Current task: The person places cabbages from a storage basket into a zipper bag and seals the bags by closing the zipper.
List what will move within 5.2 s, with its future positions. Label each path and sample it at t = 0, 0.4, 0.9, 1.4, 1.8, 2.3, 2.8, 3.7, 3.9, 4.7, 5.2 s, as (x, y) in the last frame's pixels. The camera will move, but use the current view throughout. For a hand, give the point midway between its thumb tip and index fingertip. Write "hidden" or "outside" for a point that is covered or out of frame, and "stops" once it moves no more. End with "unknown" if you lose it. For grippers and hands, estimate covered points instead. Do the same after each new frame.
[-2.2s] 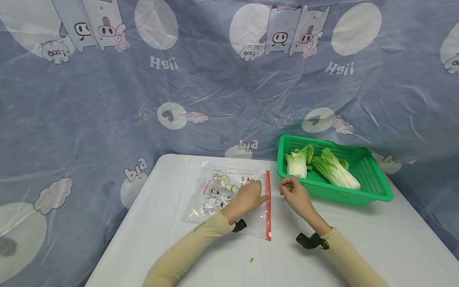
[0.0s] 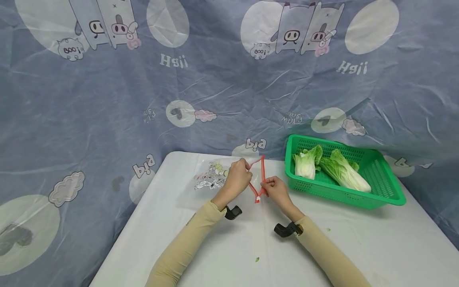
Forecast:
short leafy napa cabbage: (307, 163) (307, 163) (307, 163) (307, 163) (307, 163) (307, 161) (308, 161) (312, 150) (317, 144) (297, 152) (280, 169)
left hand: (254, 171) (242, 159) (251, 169) (258, 176) (262, 181) (263, 183) (263, 185) (263, 181) (262, 180) (259, 178) (259, 175)
right hand: (269, 184) (269, 188) (269, 190) (304, 165) (311, 165) (310, 169) (310, 170) (315, 161) (319, 152) (302, 161) (282, 176)

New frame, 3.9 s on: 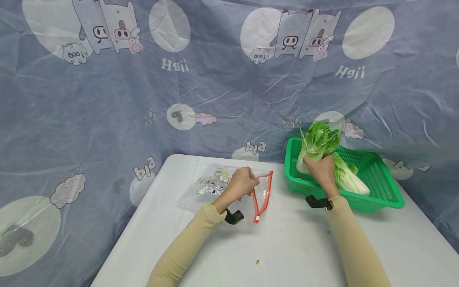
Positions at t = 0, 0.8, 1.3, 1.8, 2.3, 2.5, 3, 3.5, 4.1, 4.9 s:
short leafy napa cabbage: (316, 147) (296, 154) (279, 171) (273, 179) (264, 186) (265, 190) (265, 195) (265, 197) (267, 199) (259, 202)
left hand: (262, 182) (258, 180) (258, 177) (260, 177) (259, 175) (259, 176) (264, 175) (268, 176) (277, 181) (270, 175)
right hand: (318, 154) (301, 163) (281, 178) (276, 183) (271, 189) (270, 194) (272, 199) (271, 200) (268, 199) (265, 195)

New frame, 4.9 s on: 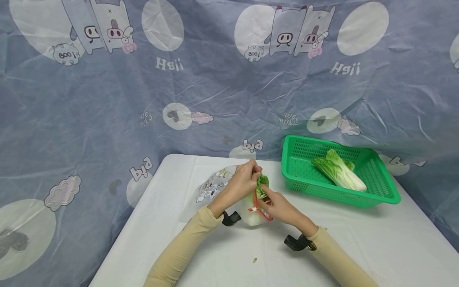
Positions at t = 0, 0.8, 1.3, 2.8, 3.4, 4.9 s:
clear printed bag with red zipper: (229, 192) (230, 195) (231, 193) (244, 191) (250, 188) (244, 167)
short leafy napa cabbage: (256, 200) (254, 203) (249, 199) (248, 189) (249, 189) (240, 176)
left hand: (266, 173) (266, 178) (263, 174) (259, 216) (245, 200) (217, 141)
right hand: (262, 193) (262, 199) (279, 189) (288, 175) (292, 171) (292, 145)

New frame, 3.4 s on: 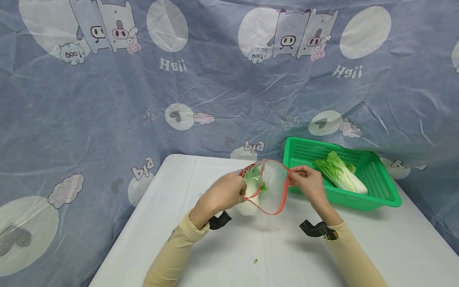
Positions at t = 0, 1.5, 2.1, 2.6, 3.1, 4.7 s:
clear printed bag with red zipper: (252, 188) (247, 168) (222, 159) (234, 166) (231, 192) (235, 195)
short leafy napa cabbage: (251, 190) (242, 176) (217, 171) (226, 169) (219, 187) (221, 188)
left hand: (247, 200) (219, 141) (200, 134) (234, 181) (265, 183) (272, 188)
right hand: (293, 172) (295, 146) (269, 137) (270, 149) (276, 161) (348, 172)

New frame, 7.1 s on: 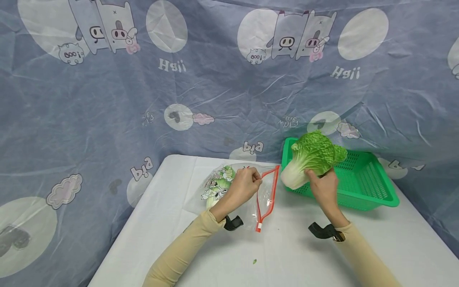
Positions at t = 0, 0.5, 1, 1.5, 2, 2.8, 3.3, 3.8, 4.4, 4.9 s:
clear printed bag with red zipper: (233, 193) (231, 192) (231, 192) (231, 193) (232, 194) (234, 197) (236, 200) (236, 200) (237, 200) (253, 194)
short leafy napa cabbage: (219, 188) (219, 188) (219, 188) (219, 188) (219, 188) (219, 188) (219, 188) (219, 188) (225, 194) (244, 189)
long leafy napa cabbage: (309, 160) (283, 177) (272, 189) (264, 196) (260, 200) (256, 203) (251, 208) (251, 208) (252, 208) (266, 199)
left hand: (266, 181) (262, 178) (263, 178) (264, 179) (266, 180) (271, 183) (272, 184) (269, 182) (267, 196) (261, 214)
right hand: (319, 165) (291, 184) (276, 194) (267, 200) (264, 197) (264, 198) (263, 203) (283, 194) (289, 184) (301, 173)

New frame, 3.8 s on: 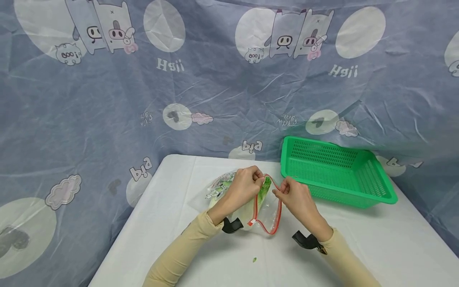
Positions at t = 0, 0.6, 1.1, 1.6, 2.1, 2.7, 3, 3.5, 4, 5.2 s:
clear printed bag with red zipper: (235, 199) (236, 199) (252, 193) (260, 181) (255, 174) (244, 174) (237, 178) (233, 186) (238, 186) (244, 188)
short leafy napa cabbage: (221, 192) (224, 193) (242, 188) (255, 171) (252, 165) (229, 190) (223, 198) (226, 202) (228, 202) (236, 204)
long leafy napa cabbage: (250, 206) (251, 207) (265, 198) (263, 179) (259, 178) (247, 175) (238, 181) (240, 186) (244, 187) (253, 192)
left hand: (268, 180) (266, 195) (260, 213) (240, 176) (235, 157) (224, 142) (232, 148) (249, 159) (244, 155) (239, 149)
right hand: (282, 193) (288, 182) (300, 172) (305, 163) (303, 152) (290, 153) (278, 152) (251, 162) (255, 165) (263, 168)

